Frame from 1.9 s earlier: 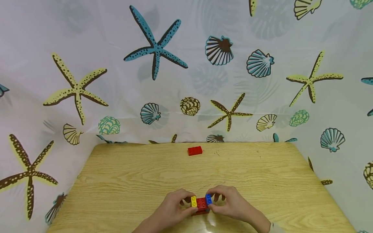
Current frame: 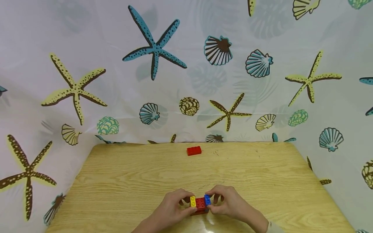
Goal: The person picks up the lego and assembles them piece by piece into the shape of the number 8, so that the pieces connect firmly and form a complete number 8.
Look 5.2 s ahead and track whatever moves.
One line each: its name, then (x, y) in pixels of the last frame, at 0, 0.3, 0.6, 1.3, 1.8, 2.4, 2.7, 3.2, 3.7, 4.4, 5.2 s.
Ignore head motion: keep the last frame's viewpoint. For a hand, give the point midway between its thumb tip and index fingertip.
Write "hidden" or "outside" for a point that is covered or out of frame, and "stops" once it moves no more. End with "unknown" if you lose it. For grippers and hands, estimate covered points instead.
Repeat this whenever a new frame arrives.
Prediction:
right hand: (195, 192) (195, 193) (194, 192) (192, 188) (192, 175) (193, 163) (193, 158) (191, 152) (190, 150) (188, 146) (187, 147)

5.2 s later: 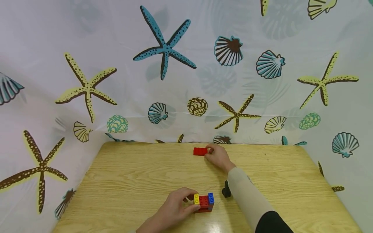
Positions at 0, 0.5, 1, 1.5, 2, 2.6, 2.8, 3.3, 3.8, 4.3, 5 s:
red rectangular lego brick: (200, 151) (201, 153) (201, 155) (201, 162) (201, 168) (204, 173) (204, 175) (206, 181) (206, 188) (204, 193) (204, 195)
right hand: (194, 148) (195, 149) (195, 152) (195, 158) (196, 163) (198, 168) (198, 170) (200, 175) (200, 181) (199, 185) (199, 188)

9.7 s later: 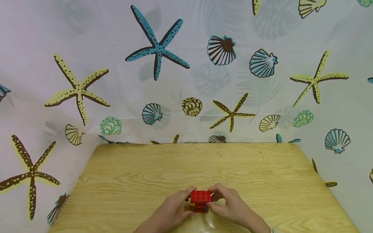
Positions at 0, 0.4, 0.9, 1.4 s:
red rectangular lego brick: (200, 196) (200, 196) (200, 190) (200, 183)
red, yellow and blue lego assembly: (200, 207) (200, 207) (200, 204) (200, 199)
left hand: (185, 191) (185, 190) (185, 184) (185, 181)

